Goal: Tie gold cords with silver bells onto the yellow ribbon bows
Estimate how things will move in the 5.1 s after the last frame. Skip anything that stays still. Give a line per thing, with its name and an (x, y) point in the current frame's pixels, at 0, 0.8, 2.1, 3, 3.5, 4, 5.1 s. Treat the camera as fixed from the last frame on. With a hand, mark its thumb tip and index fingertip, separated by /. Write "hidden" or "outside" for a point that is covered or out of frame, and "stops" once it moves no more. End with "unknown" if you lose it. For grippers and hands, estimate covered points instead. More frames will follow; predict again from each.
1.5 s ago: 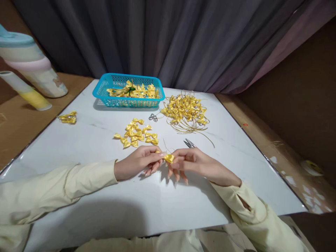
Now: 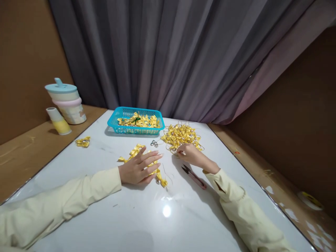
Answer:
gold cord with silver bell: hidden (159, 157) (161, 156) (156, 167) stops
left hand: (153, 172)/(160, 169) (160, 163)/(164, 165) (153, 154)/(151, 161) (151, 166)/(146, 178) (153, 172)/(147, 181) (157, 168)/(153, 184) (158, 166)/(155, 174)

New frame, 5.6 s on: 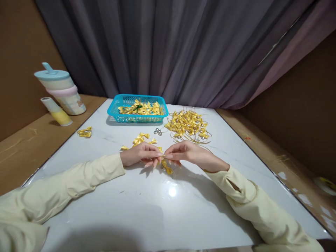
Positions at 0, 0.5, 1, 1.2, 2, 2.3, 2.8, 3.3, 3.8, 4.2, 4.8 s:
yellow ribbon bow: (166, 168) (166, 168) (166, 168) (166, 168) (168, 168) (174, 162) (170, 149) (167, 159) (175, 169) (170, 159) (171, 164)
gold cord with silver bell: (163, 156) (163, 157) (168, 154) (174, 150) (174, 185) (172, 179) (182, 169) (182, 166) (174, 157) (168, 164) (170, 168)
needle with yellow thread: hidden hidden hidden hidden (172, 158) hidden hidden hidden hidden (191, 150) hidden
left hand: (162, 155)/(160, 162) (163, 156)/(160, 164) (168, 153)/(164, 163) (172, 144)/(174, 149) (172, 161)/(162, 168) (176, 156)/(169, 161) (166, 147)/(164, 151) (168, 155)/(162, 163) (177, 168)/(169, 173) (171, 159)/(165, 165) (173, 164)/(172, 167)
right hand: (165, 157)/(162, 161) (163, 158)/(164, 162) (171, 154)/(166, 159) (180, 153)/(176, 157) (178, 182)/(177, 188) (173, 180)/(172, 184) (182, 167)/(184, 174) (186, 163)/(185, 166) (176, 155)/(175, 156) (196, 153)/(198, 154) (175, 166)/(177, 169)

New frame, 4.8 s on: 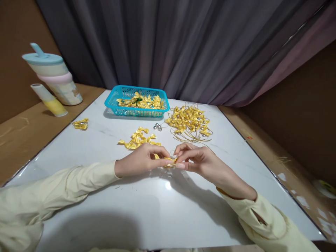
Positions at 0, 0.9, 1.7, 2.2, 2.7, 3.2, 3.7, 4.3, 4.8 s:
yellow ribbon bow: (170, 162) (173, 160) (173, 162) (172, 163) (171, 163) (173, 167) (173, 169) (169, 166) (167, 161)
gold cord with silver bell: (169, 166) hidden (171, 171) (169, 168) (168, 169) (171, 172) (170, 173) (168, 169) hidden
needle with yellow thread: hidden hidden hidden hidden hidden hidden (176, 158) (173, 123) (232, 54)
left hand: (172, 161)/(171, 165) (175, 163)/(170, 165) (171, 162)/(167, 169) (172, 163)/(167, 169) (172, 165)/(167, 170) (174, 168)/(167, 172) (173, 169)/(167, 173) (172, 164)/(166, 168) (169, 160)/(164, 165)
right hand: (175, 164)/(176, 168) (178, 164)/(179, 169) (179, 168)/(177, 161) (179, 166)/(174, 163) (180, 165)/(174, 162) (172, 169)/(167, 168) (175, 152)/(172, 153) (182, 113)/(177, 107) (254, 48)/(249, 10)

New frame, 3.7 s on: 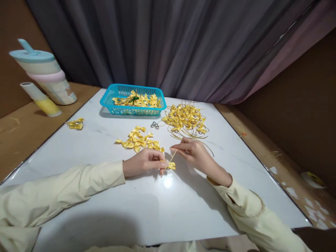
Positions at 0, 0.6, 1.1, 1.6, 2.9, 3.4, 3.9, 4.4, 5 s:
yellow ribbon bow: (170, 166) (167, 162) (165, 158) (163, 143) (167, 148) (152, 122) (164, 136) (166, 142) (166, 142)
gold cord with silver bell: (167, 169) (165, 166) hidden hidden (166, 152) (155, 126) (165, 140) (168, 146) (168, 147)
needle with yellow thread: (173, 155) (169, 121) (224, 52) (212, 198) (175, 150) (173, 151) (171, 152) stops
left hand: (170, 166)/(165, 170) (169, 161)/(163, 166) (166, 157)/(162, 163) (163, 143)/(160, 149) (165, 149)/(163, 155) (151, 124)/(151, 129) (160, 137)/(159, 143) (164, 143)/(161, 149) (164, 142)/(161, 149)
right hand: (172, 150)/(169, 150) (178, 111)/(173, 105) (245, 45)/(239, 8) (226, 201)/(219, 220) (184, 153)/(178, 157) (158, 215)/(161, 221) (176, 152)/(172, 157) (176, 156)/(172, 161) (177, 156)/(172, 160)

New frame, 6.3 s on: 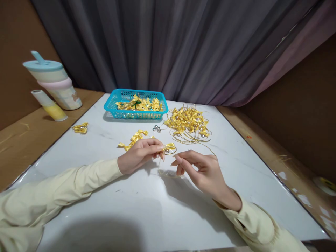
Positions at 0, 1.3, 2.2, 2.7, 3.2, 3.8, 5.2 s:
yellow ribbon bow: (168, 147) (168, 147) (169, 149) (170, 151) (169, 155) (168, 157) (169, 152)
gold cord with silver bell: (170, 151) (170, 152) (170, 153) (170, 156) (169, 160) (167, 162) (167, 157)
left hand: (165, 147)/(163, 153) (166, 146)/(163, 154) (167, 149)/(164, 155) (167, 152)/(164, 156) (166, 156)/(164, 160) (165, 157)/(163, 161) (166, 153)/(163, 157)
right hand: (179, 160)/(174, 164) (177, 156)/(174, 163) (177, 156)/(175, 164) (178, 157)/(176, 165) (179, 159)/(180, 169) (176, 161)/(180, 173) (168, 156)/(174, 162)

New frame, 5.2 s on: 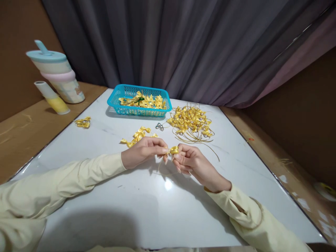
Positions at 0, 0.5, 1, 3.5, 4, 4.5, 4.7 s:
yellow ribbon bow: (173, 150) (172, 150) (169, 149) (166, 151) (166, 152) (168, 154) (170, 156)
needle with yellow thread: hidden (174, 154) (169, 152) hidden hidden (248, 103) (229, 106)
left hand: (170, 151)/(167, 155) (170, 150)/(167, 156) (167, 151)/(164, 155) (166, 153)/(163, 159) (165, 155)/(163, 159) (167, 156)/(164, 161) (168, 159)/(165, 163)
right hand: (172, 155)/(178, 160) (179, 158)/(173, 160) (178, 158)/(174, 163) unknown

